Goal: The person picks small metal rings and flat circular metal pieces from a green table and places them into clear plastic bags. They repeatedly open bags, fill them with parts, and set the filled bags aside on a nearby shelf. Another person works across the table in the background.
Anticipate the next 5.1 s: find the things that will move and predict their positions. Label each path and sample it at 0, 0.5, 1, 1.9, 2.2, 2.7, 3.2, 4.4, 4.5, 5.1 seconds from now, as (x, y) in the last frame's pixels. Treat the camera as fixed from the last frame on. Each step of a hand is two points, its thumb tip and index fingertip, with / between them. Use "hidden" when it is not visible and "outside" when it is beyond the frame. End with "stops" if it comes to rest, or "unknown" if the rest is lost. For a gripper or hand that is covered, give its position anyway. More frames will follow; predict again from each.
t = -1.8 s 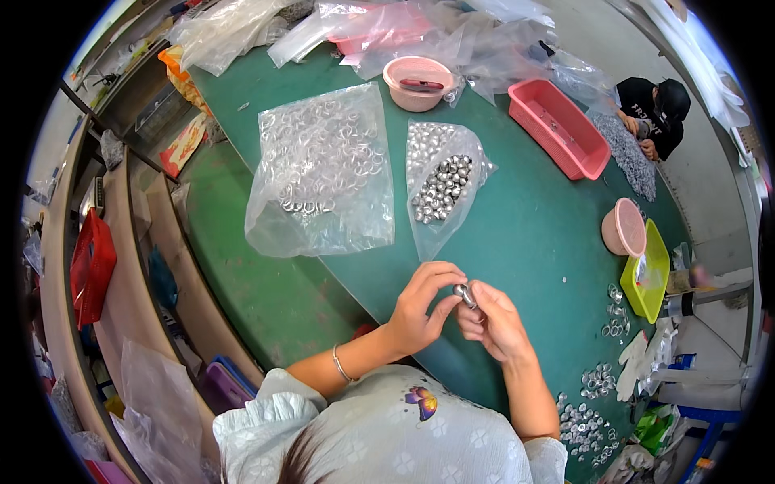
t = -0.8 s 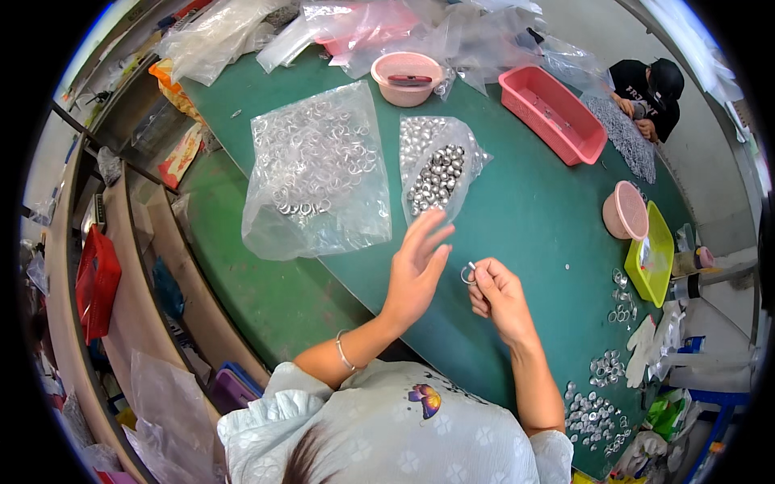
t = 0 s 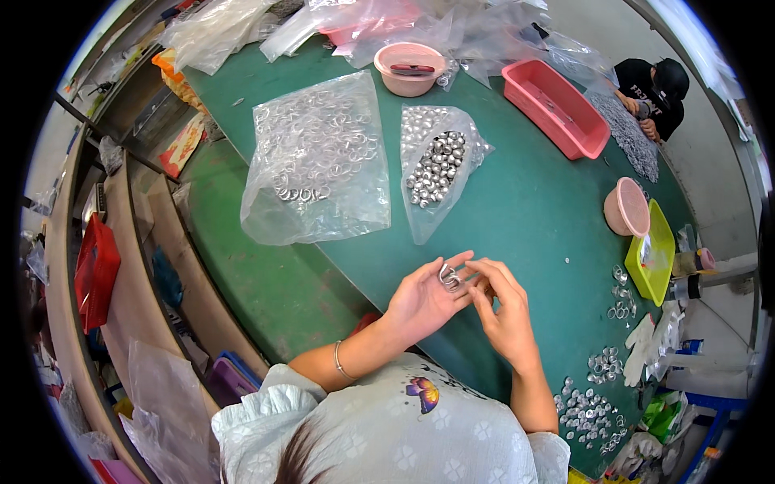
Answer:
small metal ring: (470, 284) (466, 280) (529, 324) hidden hidden hidden hidden hidden hidden hidden
few metal rings: (449, 277) (384, 261) hidden hidden hidden hidden hidden hidden hidden hidden
left hand: (440, 258)/(470, 254) (374, 254)/(382, 240) (305, 202)/(287, 181) (426, 310)/(436, 292) (425, 319)/(440, 303) (694, 140)/(721, 124) unknown
right hand: (472, 293)/(471, 263) (463, 291)/(468, 261) (539, 324)/(527, 311) (605, 452)/(610, 455) (620, 454)/(624, 454) unknown

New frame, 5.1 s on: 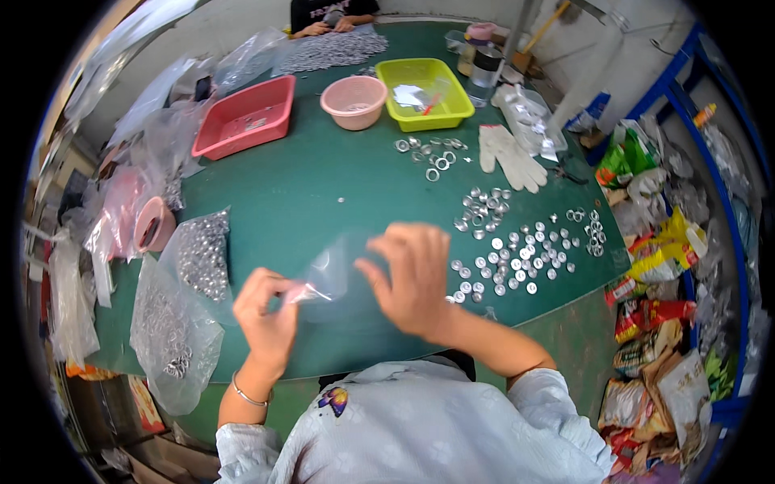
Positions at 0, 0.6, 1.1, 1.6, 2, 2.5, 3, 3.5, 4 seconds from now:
small clear plastic bag: (331, 276) (355, 309) (323, 242) (336, 262) (337, 257) (338, 258) (337, 260) (336, 261) (346, 251)
handful of round metal pieces: (483, 211) (483, 211) (483, 211) (483, 211) (483, 211) (479, 211) (470, 210) (472, 205) (482, 183)
left hand: (300, 289)/(294, 292) (331, 301)/(330, 303) (315, 287)/(316, 278) (336, 296)/(335, 288) (339, 297)/(338, 288) (342, 299)/(341, 290) (344, 300)/(343, 292) (344, 297)/(343, 290) (355, 266)/(354, 259)
right hand: (356, 265)/(368, 246) (357, 303)/(387, 298) (463, 235)/(469, 221) (483, 216)/(479, 210) (526, 194)/(528, 188) (477, 231)/(482, 184) (470, 232)/(463, 204) (470, 213)/(469, 199) (479, 182)/(478, 176)

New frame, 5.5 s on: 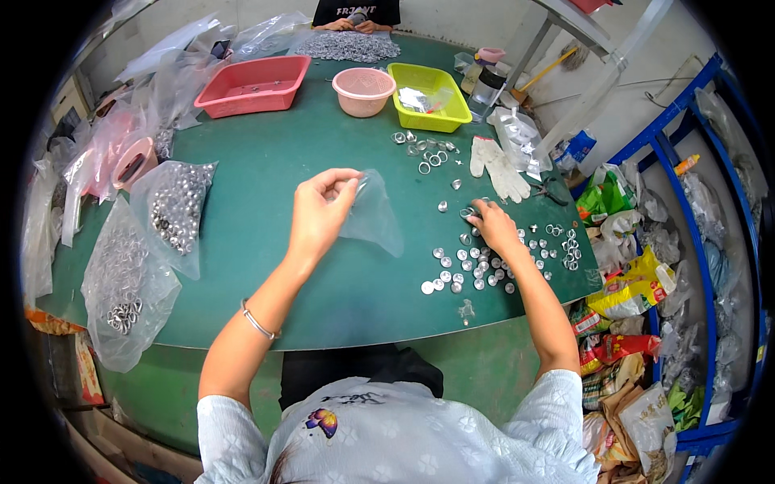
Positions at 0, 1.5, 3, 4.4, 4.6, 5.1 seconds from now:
small clear plastic bag: (368, 212) (363, 208) (355, 200) stops
left hand: (357, 181)/(361, 179) (351, 172)/(357, 168) (352, 172)/(356, 168) (347, 166)/(352, 161) (348, 167)/(353, 163) (351, 170)/(357, 166)
right hand: (472, 217)/(478, 205) (482, 222)/(486, 216) (372, 210)/(359, 196) (462, 195)/(461, 190) (443, 209)/(443, 195) (411, 184)/(409, 177)

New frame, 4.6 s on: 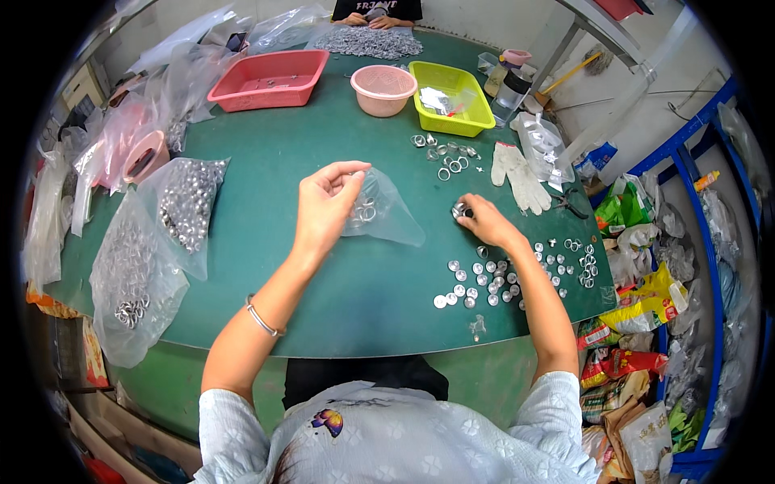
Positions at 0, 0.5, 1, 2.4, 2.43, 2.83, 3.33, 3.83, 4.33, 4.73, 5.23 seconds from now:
small clear plastic bag: (378, 209) (375, 212) (369, 216) (505, 148) (505, 146) (437, 134) (409, 127) (363, 112) (320, 101) (141, 276) hidden
handful of round metal pieces: (363, 209) (359, 214) (355, 220) (499, 168) (496, 165) (431, 164) (399, 162) (349, 122) (319, 135) (175, 319) hidden
left hand: (362, 175)/(368, 170) (365, 179)/(372, 173) (362, 175)/(370, 166) (367, 162)/(368, 145) (374, 166)/(373, 146) (427, 151)/(422, 142) (381, 122)/(392, 126) (314, 90)/(309, 79) (293, 129)/(276, 114) (122, 290)/(147, 295) unknown
right hand: (461, 218)/(461, 204) (428, 195)/(427, 187) (380, 212)/(379, 184) (535, 115)/(535, 126) (534, 114)/(535, 125) (483, 98)/(484, 113) (421, 134)/(408, 140) (381, 110)/(370, 109) (350, 95)/(332, 108) (222, 151)/(204, 172) (195, 377)/(195, 378)

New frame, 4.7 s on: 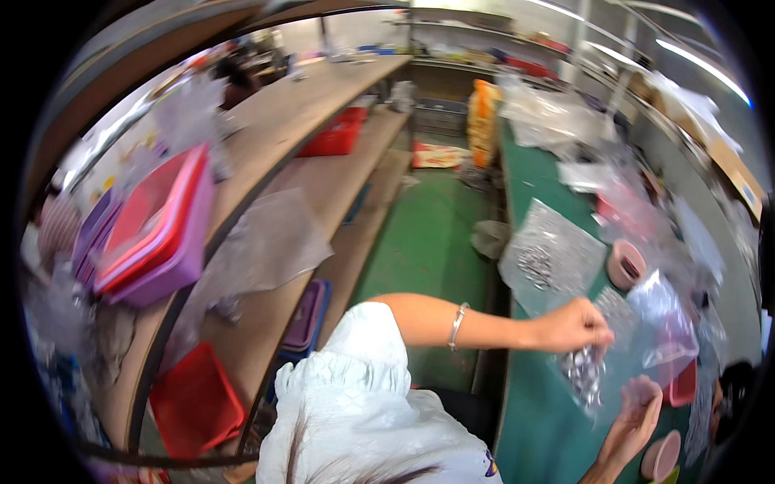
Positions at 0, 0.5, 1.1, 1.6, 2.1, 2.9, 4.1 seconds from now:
small clear plastic bag: (612, 353) (270, 61) hidden hidden hidden hidden hidden
left hand: (607, 336)/(595, 349) (264, 83)/(268, 81) (251, 122)/(226, 126) (595, 385)/(617, 373) (599, 424)/(619, 416) (597, 409)/(613, 402) (587, 464)/(591, 460)
right hand: (657, 395)/(647, 382) (525, 366)/(520, 361) (526, 404)/(520, 402) outside/(646, 482) unknown

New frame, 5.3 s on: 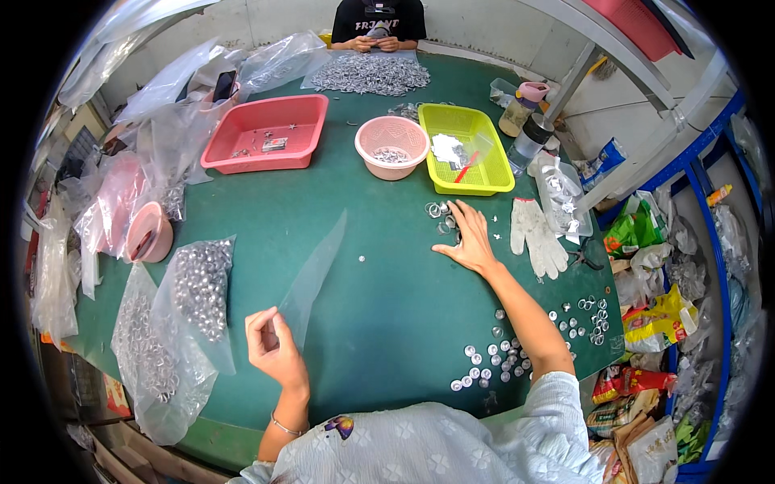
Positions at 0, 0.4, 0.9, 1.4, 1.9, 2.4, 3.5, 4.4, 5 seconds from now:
small clear plastic bag: (310, 284) (315, 285) (299, 294) (320, 303) (361, 300) (365, 289) (360, 323) (361, 314) (358, 311)
handful of metal rings and caps: (444, 217) (441, 216) (447, 220) (451, 227) (385, 342) (363, 294) (330, 314) (334, 307) (333, 306)
left hand: (278, 315)/(277, 310) (280, 313)/(279, 307) (266, 323)/(265, 317) (302, 304)/(301, 298) (359, 309)/(358, 304) (352, 284)/(353, 280) (379, 324)/(379, 318) stops
right hand: (438, 247)/(451, 205) (436, 227)/(442, 203) (447, 224)/(443, 211) (452, 214)/(454, 207) (386, 324)/(369, 327) (385, 298)/(371, 292) (499, 199)/(494, 210) (474, 209)/(477, 201) (424, 219)/(437, 197)

